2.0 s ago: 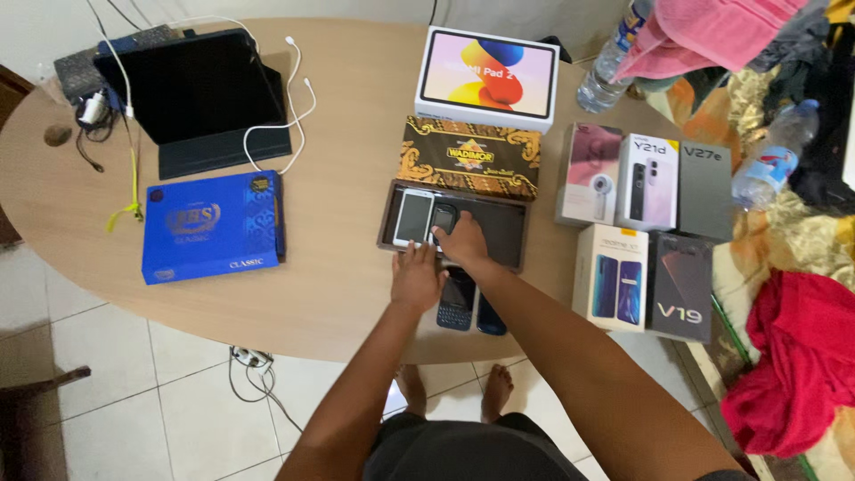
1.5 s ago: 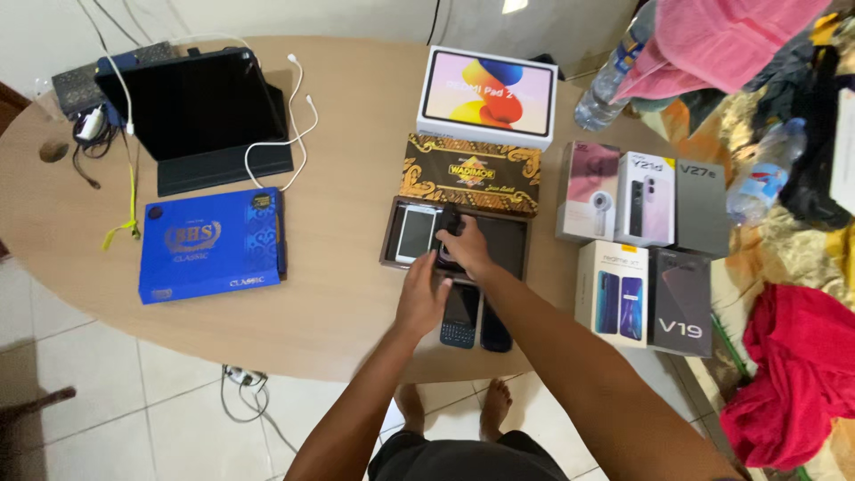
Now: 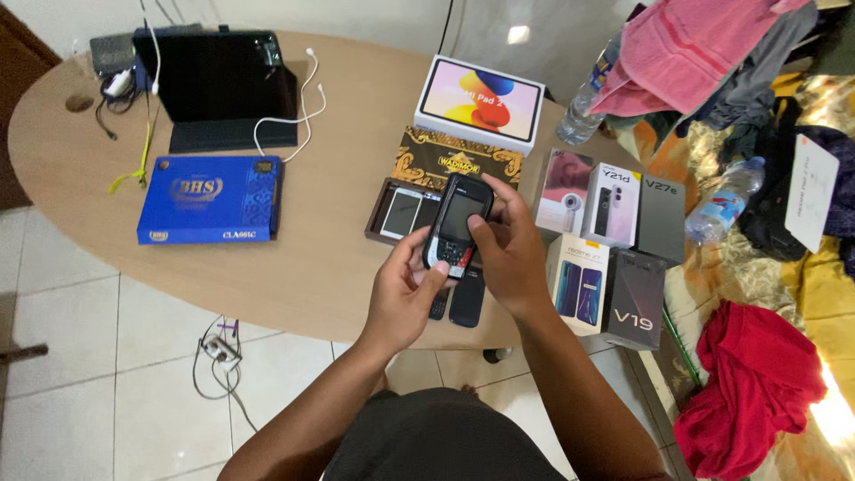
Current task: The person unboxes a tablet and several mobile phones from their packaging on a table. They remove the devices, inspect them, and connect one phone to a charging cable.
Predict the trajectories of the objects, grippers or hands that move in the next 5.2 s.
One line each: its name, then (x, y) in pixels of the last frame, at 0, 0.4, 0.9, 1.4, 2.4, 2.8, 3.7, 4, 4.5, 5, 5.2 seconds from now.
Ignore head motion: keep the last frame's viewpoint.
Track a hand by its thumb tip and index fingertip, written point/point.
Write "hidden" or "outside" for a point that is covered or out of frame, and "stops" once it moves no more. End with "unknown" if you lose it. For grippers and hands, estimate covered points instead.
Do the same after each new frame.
small black and silver keypad phone: (457, 224) (411, 243) (402, 264) (404, 261) (404, 276) stops
white smartphone: (402, 212) (402, 212) (402, 212) (402, 212) (403, 211) (410, 205) (463, 224) (510, 208) (547, 238) (498, 234) (463, 227)
left hand: (445, 262)/(440, 226) (422, 270)/(398, 231) (403, 283)/(382, 258) (406, 284)/(389, 261) (408, 236)/(388, 219) (412, 224)/(406, 203) (456, 287)/(465, 222) (519, 289)/(503, 221) (520, 321)/(539, 298) (493, 302)/(479, 249) (432, 281)/(442, 246)
right hand: (475, 223)/(487, 182) (420, 244)/(429, 215) (404, 282)/(413, 257) (406, 279)/(412, 261) (410, 223)/(423, 217) (418, 219)/(418, 212) (494, 237)/(503, 185) (512, 207)/(494, 183) (594, 212)/(527, 197) (519, 220)/(497, 194) (487, 241)/(505, 182)

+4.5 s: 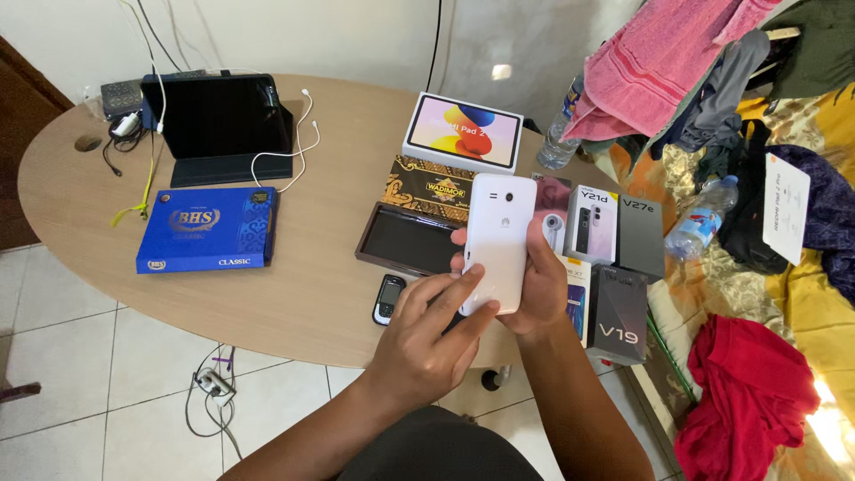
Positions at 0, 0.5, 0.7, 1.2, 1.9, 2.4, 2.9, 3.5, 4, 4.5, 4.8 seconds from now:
white smartphone: (497, 243) (456, 244) (426, 238) (367, 243) (351, 281) (353, 282) (349, 286) stops
brown box tray: (414, 243) (414, 243) (414, 243) (414, 243) (414, 243) (414, 243) (414, 243) (416, 235) (419, 235) (391, 241) (361, 234)
left hand: (475, 325)/(490, 300) (452, 308)/(436, 257) (395, 292)/(406, 258) (378, 285)/(323, 232) (352, 307)/(326, 269) (355, 310)/(340, 280) (353, 304)/(332, 270) (352, 238)/(345, 226) (354, 235)/(353, 231) (315, 265)/(308, 258) (288, 284)/(291, 273)
right hand: (544, 220)/(481, 208) (477, 230)/(459, 208) (449, 252)/(463, 196) (380, 256)/(387, 208) (350, 306)/(356, 284) (344, 309)/(347, 300) (386, 336)/(394, 343) (476, 285)/(488, 277) (473, 272)/(480, 265) (463, 271)/(470, 249) (444, 230)/(441, 209)

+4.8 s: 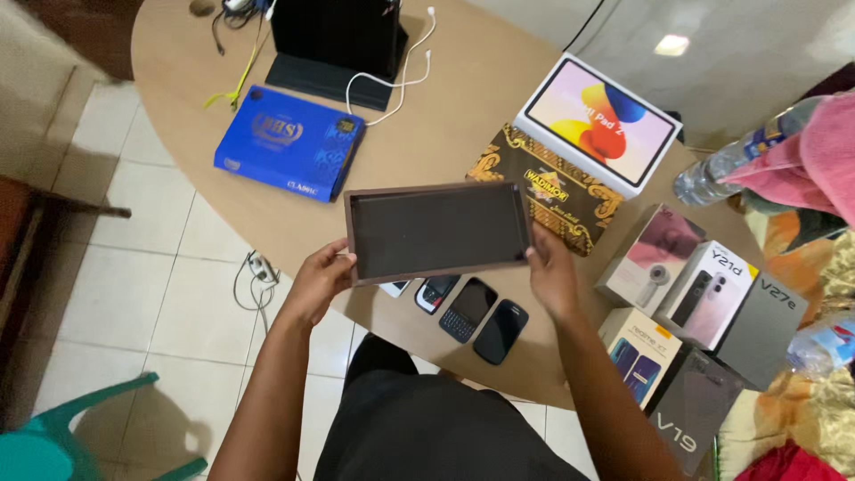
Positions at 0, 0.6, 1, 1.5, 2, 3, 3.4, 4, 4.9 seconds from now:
brown box tray: (438, 231) (429, 155) (439, 146) stops
dark blue Samsung smartphone: (501, 331) (501, 331) (501, 331) (501, 331) (501, 331) (504, 329) (513, 327) (499, 329) (483, 378)
left hand: (348, 259)/(355, 245) (397, 210)/(394, 203) (415, 200)/(409, 214) (449, 204)/(448, 194) (480, 218)/(487, 196) (464, 323)/(474, 304) (467, 338)/(485, 329) (465, 352)/(478, 306) (473, 408)/(488, 357)
right hand: (529, 250)/(534, 224) (471, 207)/(481, 186) (501, 240)/(516, 225) (548, 291)/(569, 278) (550, 270)/(570, 246) (492, 328)/(532, 310) (503, 328)/(535, 306) (504, 361)/(529, 288) (549, 363)/(522, 308)

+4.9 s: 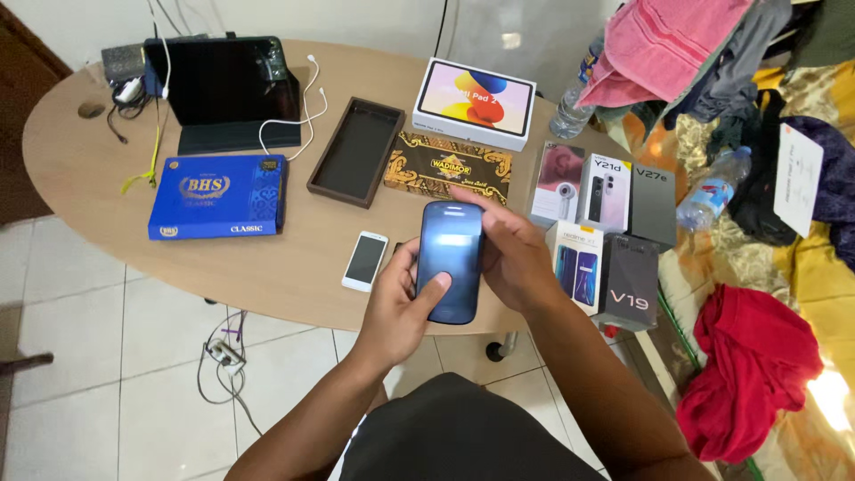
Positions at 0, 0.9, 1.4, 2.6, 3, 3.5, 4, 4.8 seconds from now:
dark blue Samsung smartphone: (449, 262) (472, 265) (472, 257) (459, 242) (462, 243) (455, 272) (463, 264) (459, 244)
left hand: (447, 275)/(445, 241) (478, 271)/(483, 245) (452, 276)/(445, 215) (441, 243)/(466, 212) (443, 249)/(474, 224) (436, 345)/(483, 228) (451, 311)/(479, 226) (420, 207)/(480, 221)
right hand: (486, 212)/(455, 190) (497, 245)/(488, 196) (513, 228)/(496, 182) (490, 221)/(469, 173) (491, 220)/(472, 177) (465, 290)/(488, 256) (474, 279)/(488, 256) (445, 209)/(466, 187)

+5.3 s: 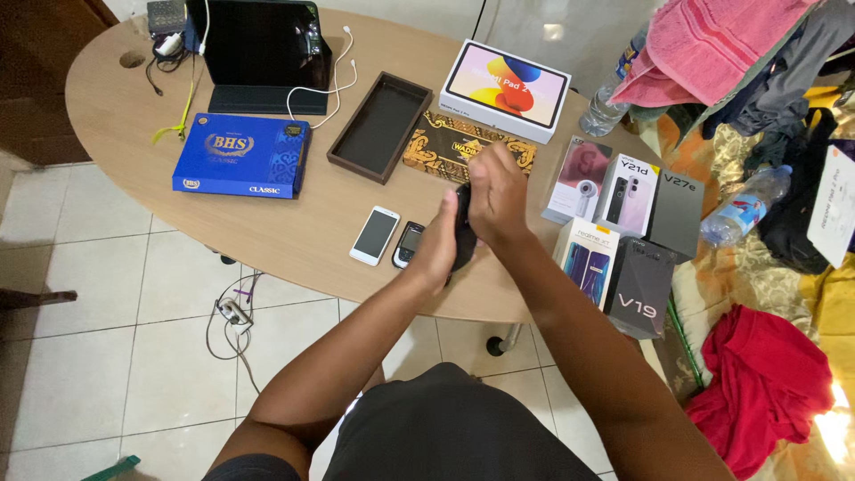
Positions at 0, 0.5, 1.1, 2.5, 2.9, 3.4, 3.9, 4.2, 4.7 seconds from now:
dark blue Samsung smartphone: (462, 227) (489, 242) (472, 243) (466, 229) (462, 237) (462, 254) (461, 258) (459, 259) (440, 246)
dark phone back cover: (465, 230) (492, 242) (478, 244) hidden hidden hidden hidden hidden (459, 257)
left hand: (446, 188)/(484, 204) (489, 275)/(493, 203) (465, 286)/(477, 203) (451, 215)/(484, 209) (444, 212)/(476, 214) (443, 217)/(475, 235) (445, 222)/(472, 235) (443, 225)/(470, 233) (412, 215)/(451, 227)
right hand: (479, 159)/(475, 169) (535, 245)/(511, 226) (539, 228)/(508, 203) (476, 180)/(471, 194) (464, 179)/(461, 195) (449, 192)/(456, 205) (453, 198)/(458, 208) (452, 204)/(458, 212) (452, 206)/(459, 203)

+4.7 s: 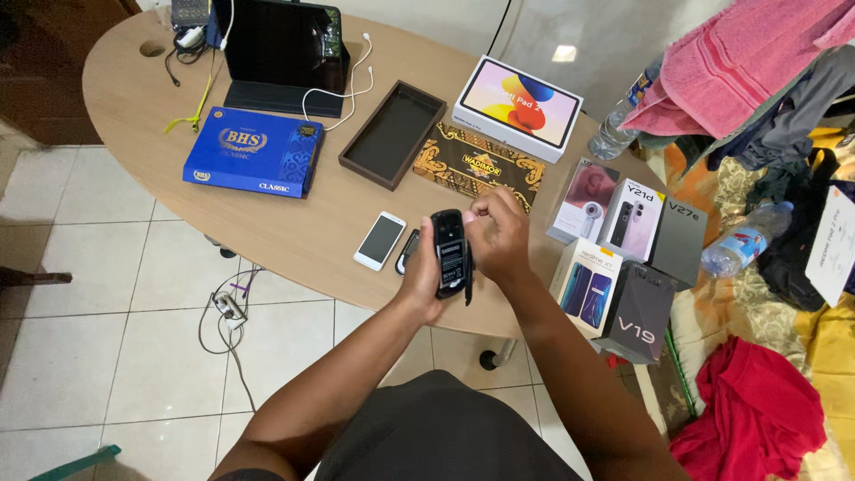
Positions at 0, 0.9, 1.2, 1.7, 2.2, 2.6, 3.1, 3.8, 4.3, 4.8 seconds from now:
dark blue Samsung smartphone: (449, 253) (438, 244) (430, 242) (431, 244) (443, 250) (447, 250) (451, 254) (399, 241) (411, 236) (424, 244)
dark phone back cover: (469, 265) (455, 235) (488, 227) (505, 235) (481, 297) (494, 286) (501, 279) (489, 228) (416, 232) (426, 244)
left hand: (424, 219)/(461, 234) (410, 215)/(451, 224) (387, 206)/(453, 216) (387, 200)/(464, 209) (433, 216)/(452, 218) (451, 241)/(452, 224) (445, 263)/(438, 222) (354, 208)/(429, 202) (366, 212)/(438, 191) (439, 241)/(444, 216)
right hand: (466, 214)/(473, 211) (464, 268)/(469, 237) (503, 248)/(495, 233) (519, 260)/(513, 235) (491, 301)/(473, 256) (505, 271)/(475, 253) (512, 268)/(475, 259) (508, 248)/(518, 223) (413, 262)/(418, 237) (434, 253)/(443, 248)

